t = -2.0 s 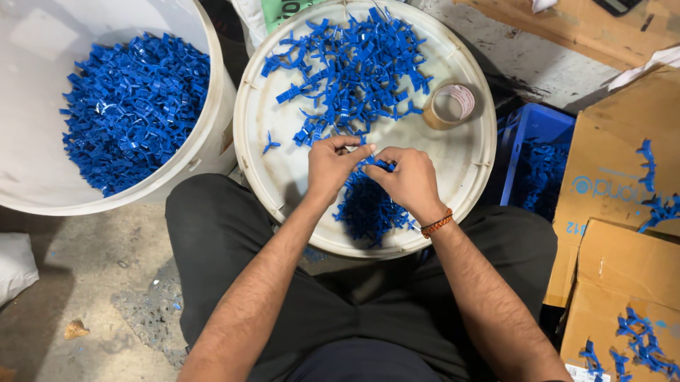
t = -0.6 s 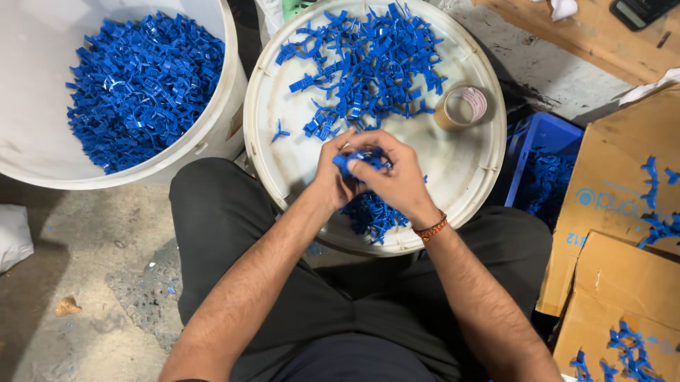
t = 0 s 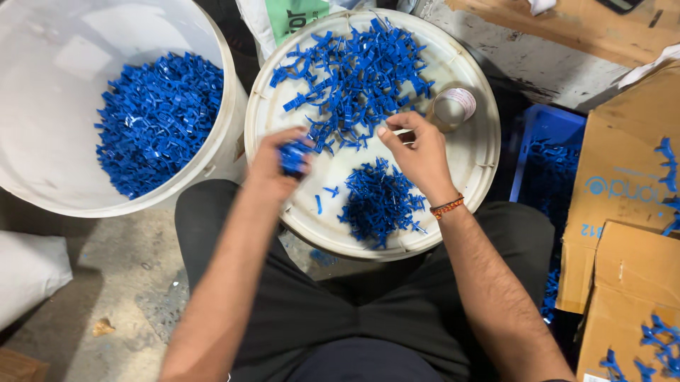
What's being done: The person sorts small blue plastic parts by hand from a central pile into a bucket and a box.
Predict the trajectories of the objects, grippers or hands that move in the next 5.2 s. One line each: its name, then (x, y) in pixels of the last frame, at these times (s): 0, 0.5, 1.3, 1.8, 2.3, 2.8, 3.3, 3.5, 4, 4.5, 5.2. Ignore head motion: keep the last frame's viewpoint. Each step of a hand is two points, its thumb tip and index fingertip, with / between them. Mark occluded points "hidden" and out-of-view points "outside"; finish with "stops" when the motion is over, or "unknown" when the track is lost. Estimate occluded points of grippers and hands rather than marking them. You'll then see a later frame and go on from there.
handful of blue plastic clips: hidden hidden (318, 137) (320, 172) (324, 170) (329, 168) (313, 158) (315, 154) (324, 161) (333, 163) (331, 165)
branched blue plastic sprue: hidden hidden hidden hidden hidden hidden (345, 138) (350, 144) (381, 137) (361, 139) (356, 149)
left hand: (295, 133)/(300, 131) (234, 108)/(229, 94) (324, 140)/(319, 134) (321, 160)/(324, 156) (351, 201)/(354, 193) (329, 137)/(332, 154) (316, 121)/(309, 136) (320, 123)/(317, 129) (328, 131)/(330, 134) (340, 124)/(348, 137) (336, 128)/(347, 138)
right hand: (381, 131)/(388, 124) (383, 138)/(391, 129) (384, 149)/(392, 141) (365, 168)/(364, 156) (371, 141)/(374, 142) (358, 131)/(357, 129) (342, 152)/(346, 143) (361, 155)/(362, 149) (395, 133)/(389, 125) (378, 137)/(376, 133) (381, 147)/(372, 140)

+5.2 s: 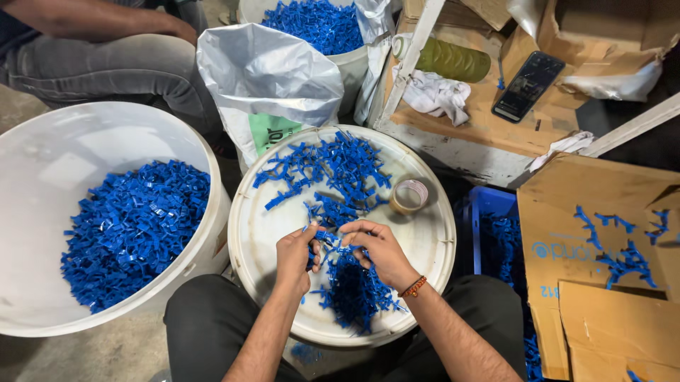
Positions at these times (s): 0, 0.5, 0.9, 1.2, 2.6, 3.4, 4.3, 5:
handful of blue plastic clips: (311, 255) (318, 241) (314, 253) (332, 263) (313, 253) (310, 240) (328, 246) (304, 243)
left hand: (314, 223)/(324, 231) (332, 230)/(324, 241) (315, 230)/(320, 242) (326, 239)/(335, 241) (315, 237)/(316, 236) (329, 238)/(325, 243) (346, 246)/(341, 241) (307, 227)/(311, 227)
right hand: (352, 237)/(344, 232) (340, 253)/(350, 257) (349, 242)/(350, 246) (330, 246)/(328, 234) (353, 227)/(355, 224) (334, 260)/(337, 257) (344, 237)/(342, 222) (352, 239)/(352, 234)

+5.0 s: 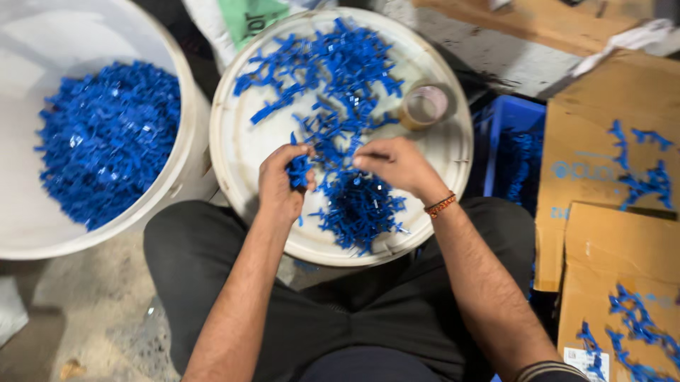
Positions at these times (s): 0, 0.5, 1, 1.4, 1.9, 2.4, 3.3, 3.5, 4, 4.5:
handful of blue plastic clips: (297, 169) (297, 171) (315, 179) (305, 173) (308, 177) (311, 168) (334, 198) (335, 196) (325, 191) (263, 164)
left hand: (300, 149)/(305, 149) (303, 150)/(301, 146) (313, 143)/(327, 155) (304, 148)/(317, 149) (313, 144)/(315, 152) (333, 157)/(322, 155) (354, 172)/(353, 176) (355, 173)/(352, 177) (341, 166)/(339, 172) (262, 134)/(271, 136)
right hand: (357, 163)/(356, 157) (339, 170)/(344, 166) (341, 166)/(332, 149) (346, 177)/(341, 166) (350, 155)/(348, 157) (340, 180)/(350, 190) (348, 149)/(346, 145) (347, 151)/(352, 147) (372, 133)/(372, 136) (348, 173)/(355, 162)

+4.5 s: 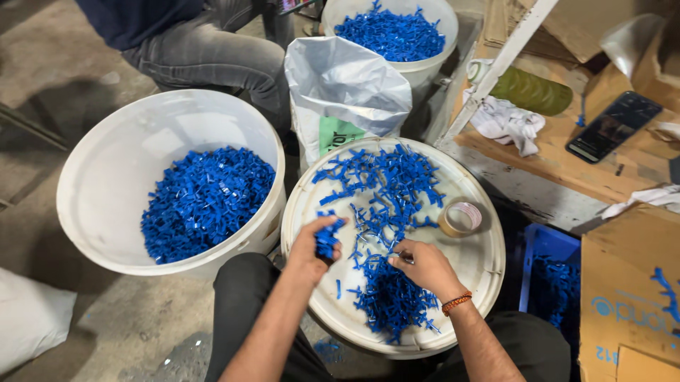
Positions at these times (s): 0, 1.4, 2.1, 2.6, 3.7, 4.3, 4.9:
branched blue plastic sprue: hidden (379, 245) (383, 231) (381, 233) (383, 244) (382, 237) (397, 261)
left hand: (333, 218)/(337, 220) (352, 253)/(342, 246) (377, 227)/(375, 222) (366, 222)/(368, 219) (383, 222)/(377, 221) (372, 219)/(378, 229) (354, 215)/(364, 219)
right hand: (390, 261)/(396, 254) (379, 252)/(383, 241) (393, 236)/(395, 236) (397, 236)/(395, 232) (381, 261)/(383, 251) (378, 244)/(382, 235) (384, 264)/(388, 251)

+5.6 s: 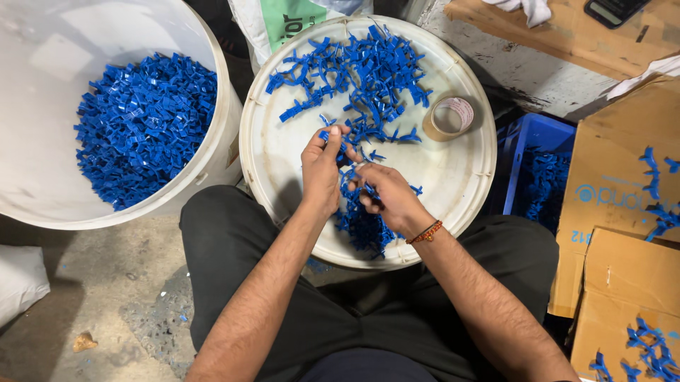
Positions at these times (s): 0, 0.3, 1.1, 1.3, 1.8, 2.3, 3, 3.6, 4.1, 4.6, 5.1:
handful of blue plastic clips: (340, 152) (339, 153) (339, 166) (331, 162) (330, 172) (340, 149) (332, 151) (324, 147) (317, 143) stops
left hand: (335, 127)/(347, 129) (334, 129)/(348, 133) (344, 136)/(351, 148) (337, 130)/(341, 147) (340, 145)/(343, 143) (360, 138)/(357, 156) (352, 143)/(343, 150) (322, 159)/(318, 161) (319, 151)/(311, 150) (333, 142)/(333, 143) (331, 137)/(330, 138)
right hand: (360, 171)/(354, 178) (361, 169)/(355, 178) (372, 200)/(382, 207) (390, 182)/(410, 188) (380, 170)/(385, 161) (362, 165)/(364, 165) (375, 206)/(377, 204) (360, 176)/(351, 171) (366, 178)/(356, 168) (361, 173)/(349, 163) (357, 159)/(356, 153)

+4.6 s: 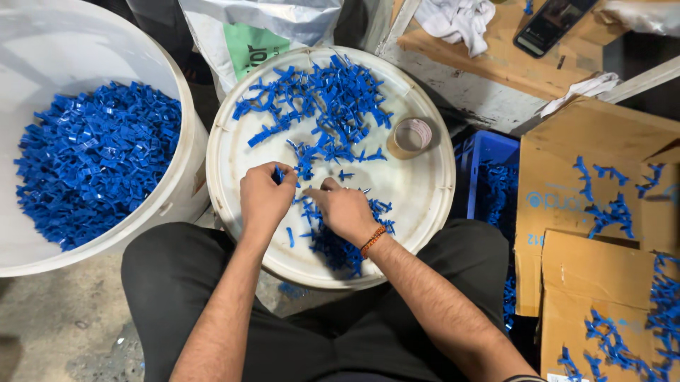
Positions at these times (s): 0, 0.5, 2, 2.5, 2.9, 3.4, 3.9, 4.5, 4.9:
handful of blue plastic clips: (277, 175) (274, 171) (319, 194) (308, 194) (294, 202) (321, 206) (303, 187) (312, 194) (286, 182)
branched blue plastic sprue: hidden (312, 184) (339, 178) (356, 173) (340, 176) (341, 175) (338, 181) (334, 184) hidden
left hand: (292, 174)/(291, 175) (289, 169)/(289, 170) (329, 196)/(322, 196) (322, 178)/(326, 196) (314, 173)/(311, 184) (329, 208)/(322, 207) (333, 184)/(329, 174) (330, 188)/(326, 185) (303, 171)/(297, 172)
right hand: (321, 202)/(308, 193) (316, 188)/(315, 183) (347, 159)/(344, 173) (367, 151)/(363, 170) (350, 162)/(341, 169) (333, 181)/(338, 184) (345, 180)/(342, 190) (334, 190)/(338, 201) (357, 175)/(360, 175)

